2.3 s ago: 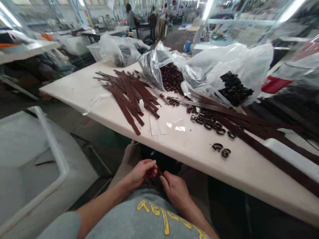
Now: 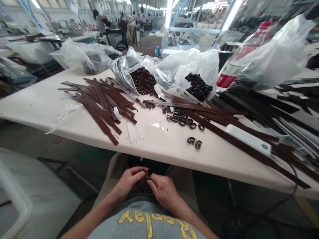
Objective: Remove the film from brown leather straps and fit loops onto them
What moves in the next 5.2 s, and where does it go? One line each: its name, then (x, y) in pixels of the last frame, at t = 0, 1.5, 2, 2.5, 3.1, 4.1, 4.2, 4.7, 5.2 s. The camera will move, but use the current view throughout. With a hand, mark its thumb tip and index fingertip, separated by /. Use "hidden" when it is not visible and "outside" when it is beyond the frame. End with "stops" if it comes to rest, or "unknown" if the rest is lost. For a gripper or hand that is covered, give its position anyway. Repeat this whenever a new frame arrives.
brown leather strap: (148, 177) hidden hidden (173, 170) (156, 182) (151, 179) (150, 178) (147, 183) (144, 184)
small brown leather loop: hidden (156, 104) (162, 128) (171, 163) (152, 173) (146, 175) (143, 173) (144, 179) hidden
left hand: (145, 173)/(147, 170) (156, 106)/(155, 106) unknown

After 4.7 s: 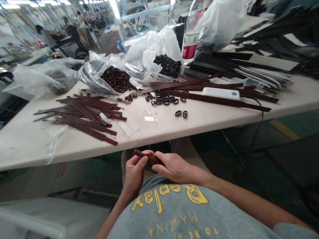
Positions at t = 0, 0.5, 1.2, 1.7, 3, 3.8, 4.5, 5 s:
brown leather strap: (155, 161) (152, 163) (152, 164) (144, 156) (126, 160) (138, 161) (119, 140) (142, 147)
clear plastic film sleeve: hidden hidden hidden (145, 156) (125, 160) (135, 161) (120, 146) (139, 146)
left hand: (146, 157)/(148, 153) (151, 164)/(153, 159) (151, 164)/(151, 160) (121, 153)/(125, 148) (101, 162)/(97, 163) (112, 162)/(115, 168) (111, 136)/(123, 137) (135, 145)/(139, 144)
right hand: (152, 167)/(152, 164) (152, 169)/(148, 173) (152, 169)/(153, 167) (159, 160)/(157, 161) (164, 160)/(163, 160) (171, 157)/(175, 161) (159, 145)/(153, 125) (151, 156)/(165, 166)

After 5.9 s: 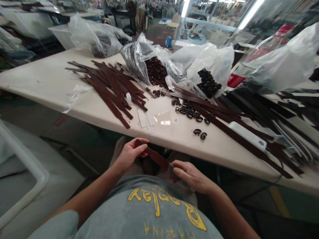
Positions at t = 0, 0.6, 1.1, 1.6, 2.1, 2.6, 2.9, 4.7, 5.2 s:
brown leather strap: (162, 162) (160, 164) (162, 164) (165, 167) (160, 166) (172, 162) (187, 149) hidden hidden
small brown leather loop: hidden hidden hidden hidden (177, 104) (177, 102) (173, 132) hidden hidden
left hand: (148, 146)/(147, 143) (157, 157)/(155, 157) (163, 163)/(161, 159) (163, 168)/(166, 170) (176, 106)/(177, 106) (181, 103)/(175, 103) (176, 133)/(168, 134) unknown
right hand: (171, 169)/(169, 175) (163, 168)/(162, 166) (160, 168)/(163, 171) (165, 170)/(167, 174) (164, 169)/(162, 172) (174, 164)/(171, 170) (189, 152)/(184, 157) unknown

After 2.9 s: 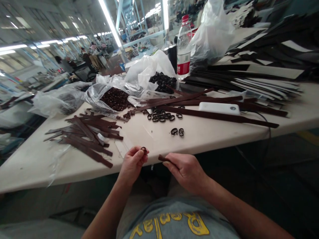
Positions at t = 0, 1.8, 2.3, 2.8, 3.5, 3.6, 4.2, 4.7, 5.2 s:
brown leather strap: (164, 159) hidden hidden (147, 184) (128, 184) (68, 202) hidden hidden hidden
clear plastic film sleeve: hidden hidden hidden (159, 183) (128, 183) (78, 205) outside hidden hidden

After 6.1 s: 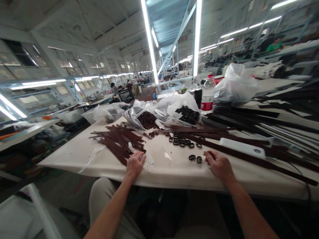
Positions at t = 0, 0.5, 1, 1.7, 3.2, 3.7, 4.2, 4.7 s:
brown leather strap: hidden hidden (187, 129) (187, 130) hidden hidden (168, 187) (169, 200)
clear plastic film sleeve: (90, 160) (90, 160) (90, 160) (90, 160) (90, 160) (98, 154) (130, 169) (129, 167)
left hand: (144, 156)/(144, 153) (172, 167)/(167, 151) (162, 153)/(164, 155) (159, 156)/(162, 157) (99, 155)/(100, 153) (95, 159)/(95, 161) (136, 175)/(143, 183) (134, 171)/(138, 177)
right hand: (205, 152)/(204, 156) (204, 153)/(205, 158) (204, 155)/(206, 160) (182, 132)/(182, 130) unknown

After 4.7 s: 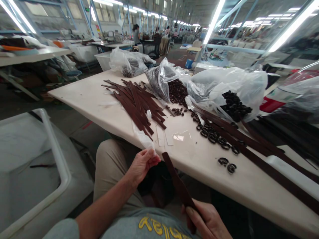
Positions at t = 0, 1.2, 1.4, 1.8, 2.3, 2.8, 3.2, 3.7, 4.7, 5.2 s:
brown leather strap: (185, 196) (176, 192) (176, 191) (165, 182) (164, 181) (163, 179) (160, 175) (165, 177) (169, 178) (187, 188)
clear plastic film sleeve: (145, 139) (144, 139) (145, 139) (148, 148) (147, 152) (147, 156) (147, 160) (152, 160) (168, 176) (194, 193)
left hand: (154, 150)/(154, 156) (151, 147)/(154, 153) (150, 147)/(154, 152) (159, 163)/(162, 166) unknown
right hand: (187, 205)/(184, 217) (177, 197)/(179, 211) (177, 197)/(178, 210) (167, 190)/(165, 201) unknown

